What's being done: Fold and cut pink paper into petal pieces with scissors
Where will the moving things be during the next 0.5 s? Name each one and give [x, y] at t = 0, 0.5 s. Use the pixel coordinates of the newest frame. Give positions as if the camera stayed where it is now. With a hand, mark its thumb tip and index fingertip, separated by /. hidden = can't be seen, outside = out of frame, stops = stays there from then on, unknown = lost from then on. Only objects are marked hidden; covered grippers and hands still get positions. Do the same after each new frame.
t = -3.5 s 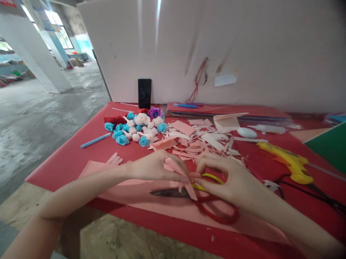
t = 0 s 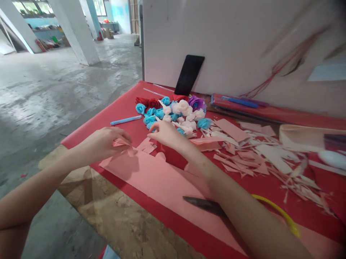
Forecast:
folded pink paper strip: [122, 144] [175, 150]
left hand: [128, 145]/[130, 147] [183, 157]/[183, 163]
right hand: [148, 134]/[149, 134] [194, 160]/[189, 165]

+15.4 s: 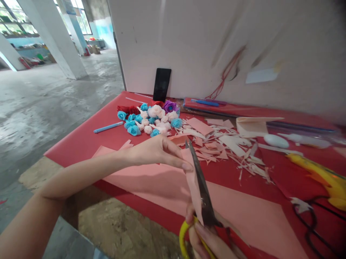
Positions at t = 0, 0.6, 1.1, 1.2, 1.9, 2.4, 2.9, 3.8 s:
folded pink paper strip: [192, 180] [193, 181] [182, 153] [181, 152] [192, 176] [195, 189] [202, 179] [208, 185]
left hand: [191, 172]/[188, 173] [194, 177]/[187, 177] [185, 149]/[181, 153] [182, 146]/[180, 149] [187, 182]/[189, 184] [190, 184]/[188, 189] [188, 190]/[207, 204] [201, 196]/[207, 203]

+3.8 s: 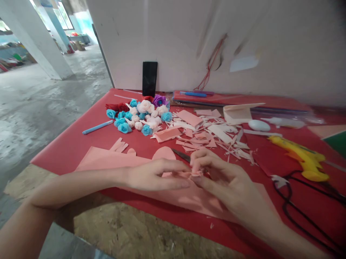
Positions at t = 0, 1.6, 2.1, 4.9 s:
large pink paper sheet: [170, 196] [170, 196] [138, 178] [171, 189]
folded pink paper strip: [195, 173] hidden [92, 136] hidden
left hand: [189, 184]/[195, 190] [103, 153]/[109, 149] [92, 166]/[98, 168] [166, 131]/[164, 136]

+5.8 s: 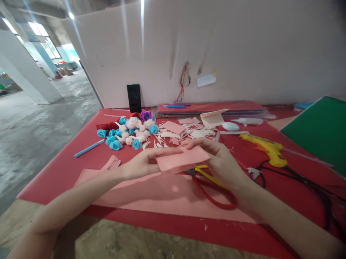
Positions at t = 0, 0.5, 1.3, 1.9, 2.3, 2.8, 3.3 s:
folded pink paper rectangle: [183, 160] [181, 164] [175, 177] [171, 172] [172, 170] [173, 171] [174, 168]
left hand: [168, 167]/[182, 155] [171, 184]/[184, 171] [175, 191]/[171, 195] [175, 176]/[173, 182] [178, 175]/[173, 167] [172, 171]/[180, 173] [176, 170]/[180, 169]
right hand: [189, 149]/[189, 150] [189, 147]/[184, 149] [174, 174]/[175, 178] [181, 173]/[169, 174] [185, 165]/[173, 166] [190, 170]/[178, 170] [180, 169]/[175, 171]

